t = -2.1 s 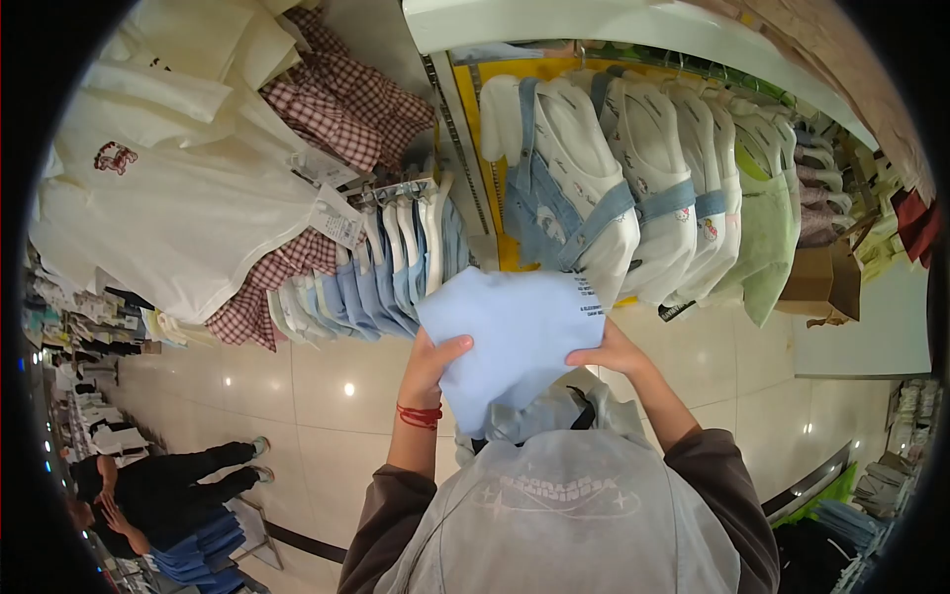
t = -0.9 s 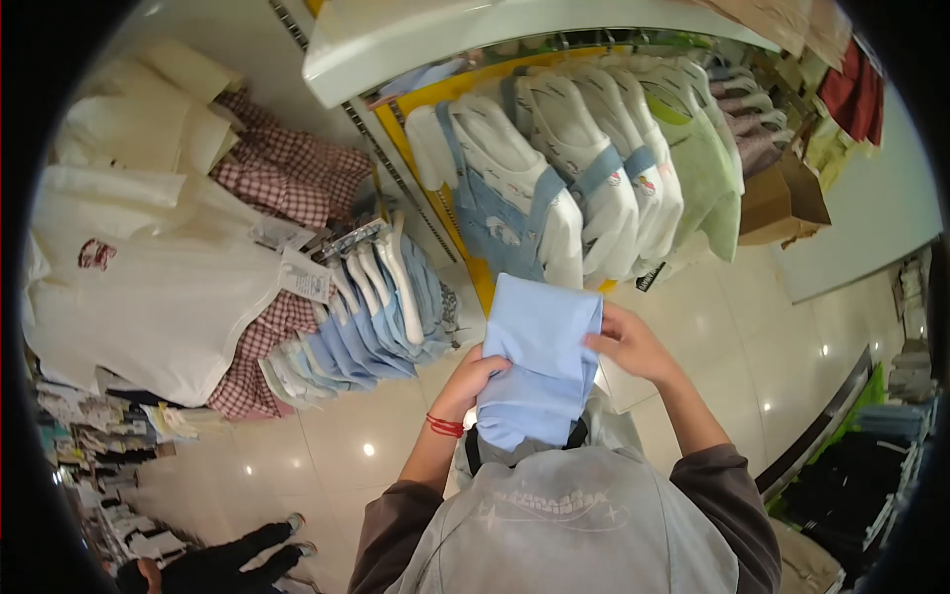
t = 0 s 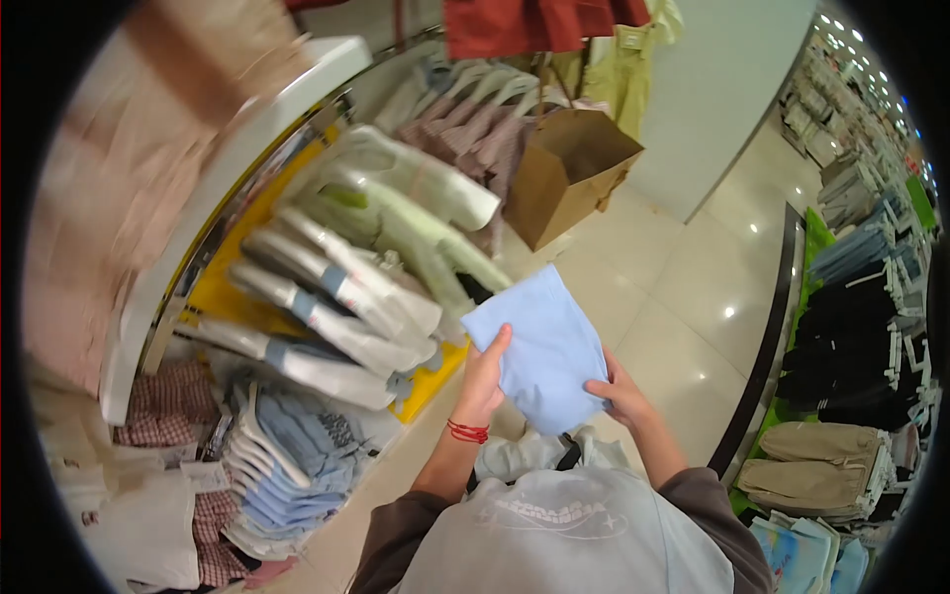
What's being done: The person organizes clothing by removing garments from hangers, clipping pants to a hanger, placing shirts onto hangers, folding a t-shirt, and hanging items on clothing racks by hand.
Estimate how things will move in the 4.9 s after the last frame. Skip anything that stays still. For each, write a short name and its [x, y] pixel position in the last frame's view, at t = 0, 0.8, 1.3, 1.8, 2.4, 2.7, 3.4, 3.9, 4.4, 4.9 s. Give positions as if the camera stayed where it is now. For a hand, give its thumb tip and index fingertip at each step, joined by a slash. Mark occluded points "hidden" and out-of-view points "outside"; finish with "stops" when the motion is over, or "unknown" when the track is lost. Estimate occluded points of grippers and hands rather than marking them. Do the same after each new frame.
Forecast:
folded light blue t-shirt: [540, 350] [625, 108] [570, 163] [582, 204] [560, 198] [562, 151] hidden hidden hidden hidden
left hand: [507, 326]/[508, 314] [583, 170]/[573, 145] [588, 177]/[588, 174] [595, 188]/[593, 188] [587, 183]/[585, 183] [564, 211]/[565, 199] [309, 354]/[272, 371] [322, 363]/[295, 360] [324, 438]/[312, 429] [288, 458]/[279, 461]
right hand: [587, 384]/[583, 344] [649, 105]/[653, 93] [570, 158]/[563, 142] [562, 193]/[551, 186] [563, 182]/[558, 177] [586, 143]/[571, 137] [425, 386]/[399, 374] [356, 403]/[336, 369] [330, 402]/[305, 377] [284, 484]/[273, 464]

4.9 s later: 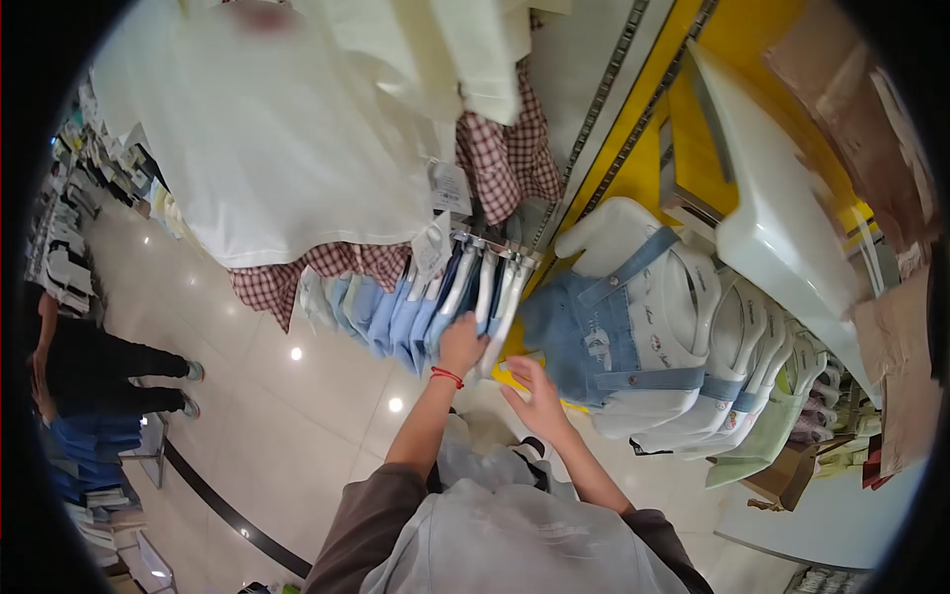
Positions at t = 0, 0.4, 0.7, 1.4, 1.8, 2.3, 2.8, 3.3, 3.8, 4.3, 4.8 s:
blue printed t-shirt on white hanger: [482, 304] [500, 313] [504, 354] [560, 357] [437, 414] [497, 462] [523, 425] [540, 504] [518, 474] [467, 423] [463, 425]
left hand: [484, 336]/[472, 323] [511, 366]/[497, 335] [479, 374]/[459, 335] [430, 399]/[431, 388] [407, 442]/[378, 373] [428, 473]/[421, 454] [456, 449]/[439, 436] [539, 509]/[540, 501] [488, 349]/[468, 320] [488, 334]/[492, 322] [510, 357]/[500, 347]
right hand: [501, 389]/[515, 360] [492, 322]/[514, 308] [529, 356]/[541, 339] [676, 378]/[686, 366] [571, 476]/[573, 449] [576, 471]/[587, 433] [571, 453]/[576, 456] [605, 574]/[587, 526] [519, 509]/[516, 479] [460, 422]/[461, 401] [466, 464]/[464, 445]

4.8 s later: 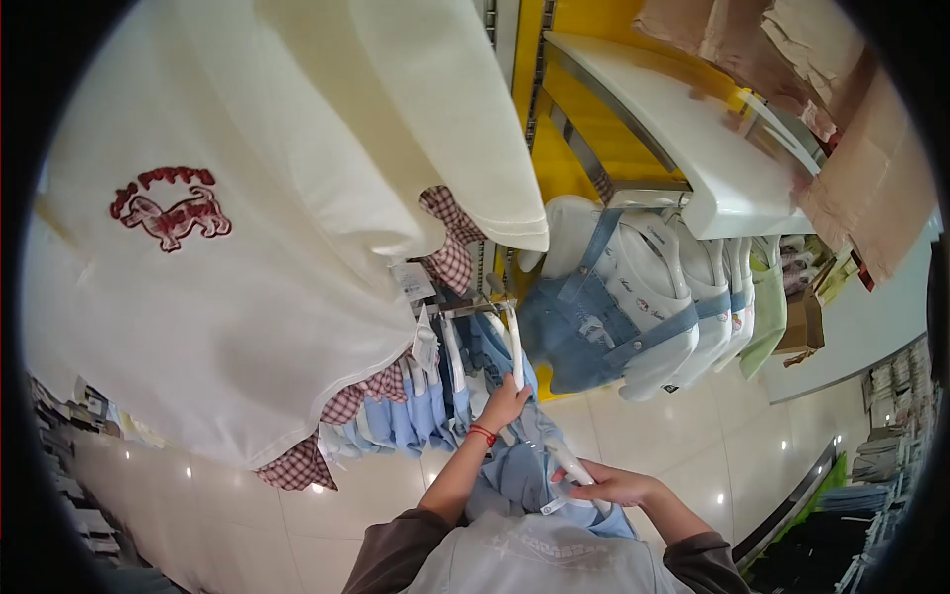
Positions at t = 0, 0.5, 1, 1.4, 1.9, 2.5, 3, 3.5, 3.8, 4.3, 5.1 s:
blue printed t-shirt on white hanger: [537, 468] [528, 450] [480, 394] [481, 404] [497, 398] [478, 377] stops
left hand: [530, 388]/[515, 386] [501, 382]/[497, 374] [470, 396]/[471, 382] [508, 419]/[480, 391] [494, 431]/[467, 397] [639, 406]/[623, 377] [672, 417]/[658, 393] [696, 393]/[693, 363] [706, 370]/[706, 341] [711, 357]/[707, 321] [616, 441]/[595, 415]
right hand: [568, 495]/[553, 482] [524, 440]/[517, 428] [466, 360]/[465, 358] [472, 366]/[475, 366] [532, 442]/[522, 417] [766, 276]/[770, 260] [764, 274]/[768, 264] [775, 275]/[778, 260] [790, 275]/[794, 261] [775, 278]/[780, 263] [751, 333]/[760, 317]

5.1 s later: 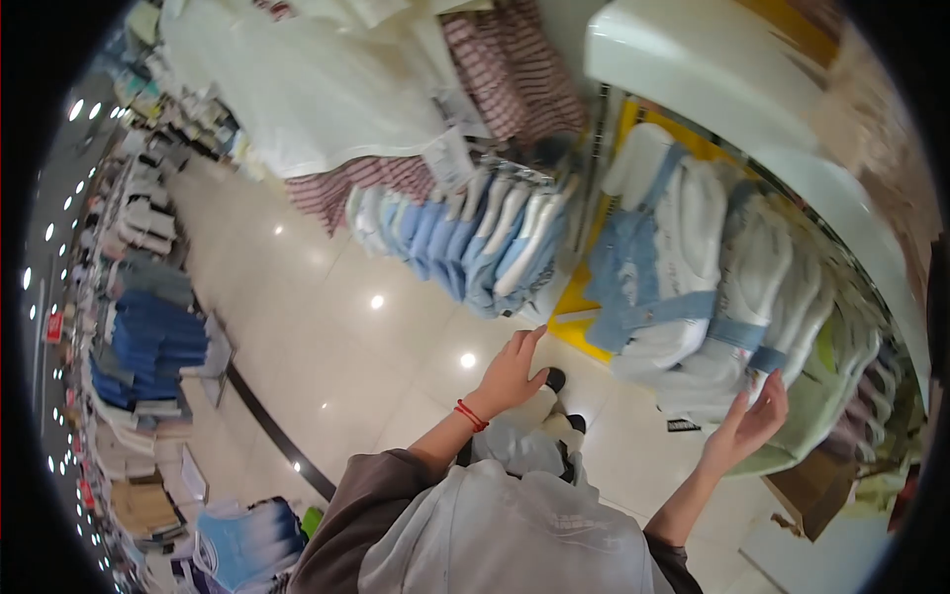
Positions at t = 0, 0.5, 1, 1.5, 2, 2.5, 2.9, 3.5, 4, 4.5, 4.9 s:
pale green t-shirt on white hanger: hidden [406, 228] [406, 228] [417, 238] [421, 230] [395, 250] [410, 320] [420, 323] [416, 295] [394, 277] [374, 336]
left hand: [544, 372]/[543, 328] [426, 273]/[411, 243] [419, 238]/[408, 214] [423, 243]/[422, 224] [422, 217]/[414, 198] [387, 258]/[389, 241] [424, 336]/[418, 307] [362, 313]/[364, 297] [350, 329]/[355, 306] [344, 306]/[340, 274] [317, 305]/[319, 277]
right hand: [747, 393]/[771, 385] [631, 395]/[641, 387] [397, 312]/[398, 297] [394, 290]/[395, 273] [476, 338]/[482, 322] [474, 348]/[482, 328] [408, 292]/[431, 265] [425, 306]/[431, 280] [448, 305]/[450, 278] [393, 257]/[419, 244] [308, 319]/[329, 307]

